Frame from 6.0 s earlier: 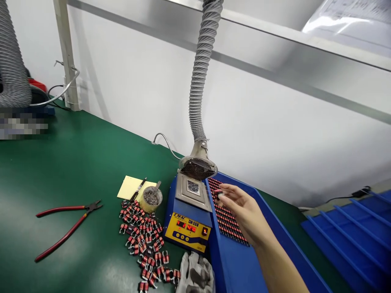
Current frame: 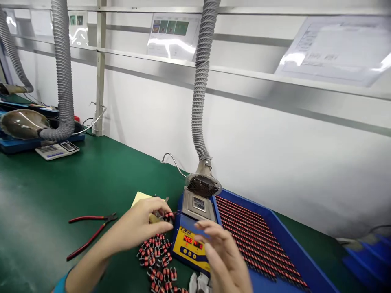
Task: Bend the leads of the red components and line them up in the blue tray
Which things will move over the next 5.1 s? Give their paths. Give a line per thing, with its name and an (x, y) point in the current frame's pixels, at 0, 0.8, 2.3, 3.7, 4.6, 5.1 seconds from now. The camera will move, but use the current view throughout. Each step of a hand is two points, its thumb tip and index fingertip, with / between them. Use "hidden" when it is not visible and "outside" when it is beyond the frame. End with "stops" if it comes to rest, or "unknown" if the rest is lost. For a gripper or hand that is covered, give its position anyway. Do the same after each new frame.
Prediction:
second bunch of red and black coil components: (168, 216) (185, 236) (194, 226) (195, 241) (194, 245) (183, 233)
left hand: (168, 224)/(169, 219) (191, 223)/(190, 227) (202, 234)/(201, 207) (203, 259)/(204, 220) (199, 257)/(210, 228) (200, 234)/(201, 243)

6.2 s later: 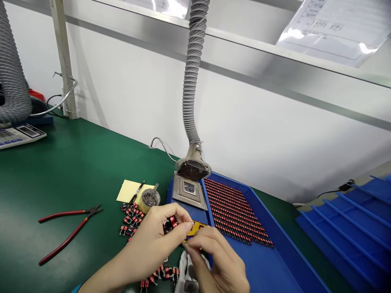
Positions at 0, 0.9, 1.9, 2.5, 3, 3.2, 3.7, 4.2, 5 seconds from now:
second bunch of red and black coil components: (170, 223) (176, 236) (178, 238) (174, 238) hidden hidden hidden (177, 241) (179, 227)
left hand: (190, 220)/(191, 232) (193, 232)/(196, 244) (194, 233)/(199, 244) (193, 231)/(197, 243) (195, 232)/(199, 244) (194, 232)/(199, 246) (197, 236)/(201, 251) (195, 236)/(198, 251) (188, 212)/(189, 214)
right hand: (189, 239)/(187, 246) (202, 237)/(202, 228) (205, 240)/(203, 239) (202, 238)/(201, 235) (203, 238)/(198, 241) (214, 234)/(206, 256) (217, 234)/(209, 258) (230, 232)/(225, 242) (185, 223)/(186, 217)

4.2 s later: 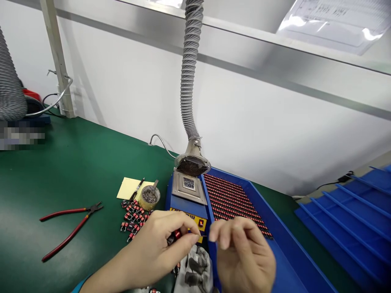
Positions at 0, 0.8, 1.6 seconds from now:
second bunch of red and black coil components: (175, 236) (177, 222) (168, 223)
left hand: (192, 230)/(196, 245) (186, 207)/(187, 209) (179, 195)/(177, 202)
right hand: (227, 226)/(222, 236) (182, 218)/(184, 212) (176, 222)/(176, 222)

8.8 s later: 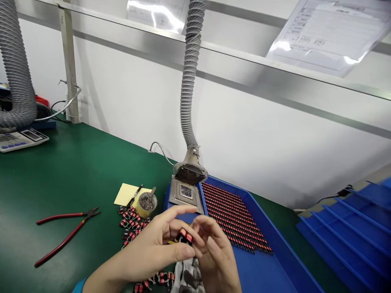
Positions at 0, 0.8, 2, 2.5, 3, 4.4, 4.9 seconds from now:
third bunch of red and black coil components: (186, 236) (184, 248) (166, 234) (162, 224) (167, 231) (168, 234) (168, 235)
left hand: (200, 253)/(199, 213) (196, 272)/(202, 223) (187, 230)/(185, 243) (183, 221)/(181, 228) (189, 225)/(186, 236) (189, 228)/(187, 242) (187, 229)/(186, 242)
right hand: (207, 239)/(197, 224) (197, 240)/(187, 243) (222, 251)/(218, 248) unknown

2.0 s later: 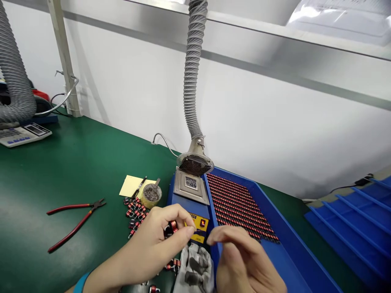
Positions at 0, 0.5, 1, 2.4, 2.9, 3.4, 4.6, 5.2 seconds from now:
third bunch of red and black coil components: (170, 228) (167, 218) (172, 225) (173, 228) (173, 229) (174, 236) hidden hidden
left hand: (194, 224)/(192, 238) (189, 215)/(187, 222) (196, 219)/(192, 230) (196, 222)/(193, 236) (194, 223)/(192, 236) (193, 229)/(195, 240) (197, 239)/(201, 251) (195, 237)/(200, 251)

